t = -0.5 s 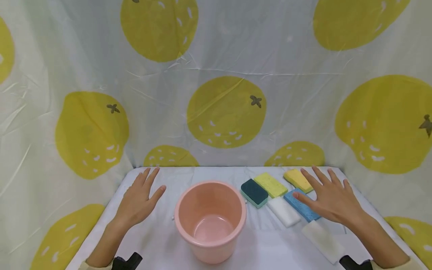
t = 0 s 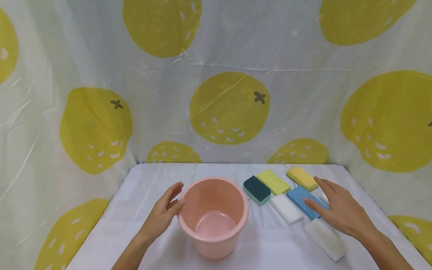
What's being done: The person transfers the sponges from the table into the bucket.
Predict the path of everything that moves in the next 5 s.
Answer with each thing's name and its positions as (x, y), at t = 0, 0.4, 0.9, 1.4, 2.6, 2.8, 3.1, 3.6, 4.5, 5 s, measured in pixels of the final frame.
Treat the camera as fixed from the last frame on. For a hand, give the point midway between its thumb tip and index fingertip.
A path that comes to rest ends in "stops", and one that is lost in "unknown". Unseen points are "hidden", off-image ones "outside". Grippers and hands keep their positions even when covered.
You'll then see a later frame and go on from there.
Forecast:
white sponge: (325, 239) (325, 239) (325, 239) (324, 236) (299, 198) (295, 195) (289, 189) (270, 184) (225, 182) (212, 189)
right hand: (317, 190) (324, 210) (326, 230) (326, 236) (300, 199) (295, 195) (288, 190) (270, 184) (224, 184) (211, 190)

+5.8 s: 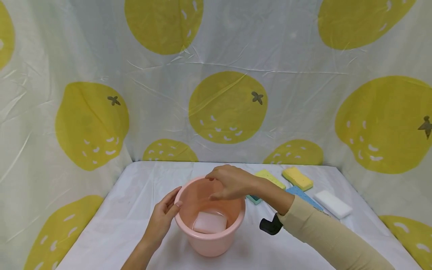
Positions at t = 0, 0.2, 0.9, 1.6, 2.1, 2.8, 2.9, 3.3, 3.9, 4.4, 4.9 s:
right hand: (212, 191) (215, 188) (235, 182) (256, 179) (275, 183) (297, 189) (299, 189) (310, 190) (319, 191) (329, 194) (336, 200)

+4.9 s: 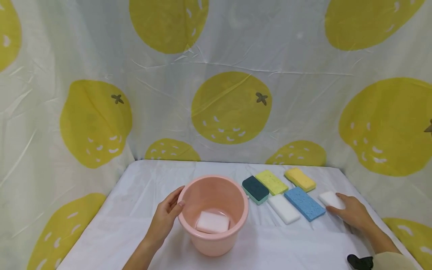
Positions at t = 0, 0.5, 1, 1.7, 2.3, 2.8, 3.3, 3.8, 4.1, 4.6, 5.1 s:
white sponge: (335, 203) (337, 200) (335, 194) (322, 185) (307, 181) (293, 178) (276, 173) (257, 172) (252, 168) (235, 174) (209, 191)
right hand: (339, 201) (342, 200) (341, 194) (324, 185) (308, 182) (293, 177) (276, 172) (256, 172) (247, 173) (231, 177) (216, 187)

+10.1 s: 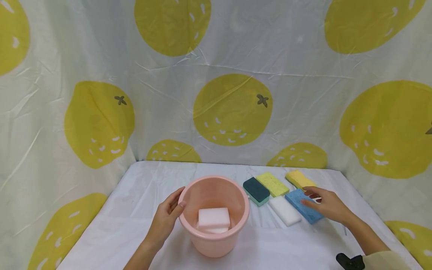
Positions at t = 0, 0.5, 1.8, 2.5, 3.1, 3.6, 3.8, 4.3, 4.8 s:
blue sponge: (306, 206) (306, 206) (304, 205) (295, 193) (286, 184) (275, 180) (270, 178) (251, 178) (231, 181)
right hand: (307, 197) (310, 200) (311, 204) (301, 194) (291, 184) (281, 180) (275, 178) (256, 177) (236, 183)

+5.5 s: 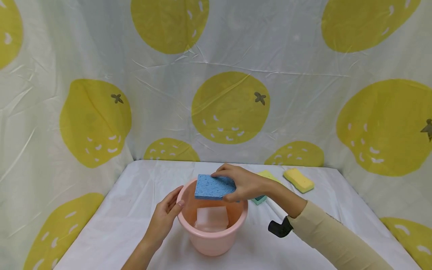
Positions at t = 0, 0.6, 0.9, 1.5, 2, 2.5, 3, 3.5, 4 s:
blue sponge: (215, 187) (215, 204) (214, 216) stops
right hand: (221, 188) (217, 187) (218, 185) (227, 183) (236, 180) (248, 178) (265, 183) (281, 190) (289, 200)

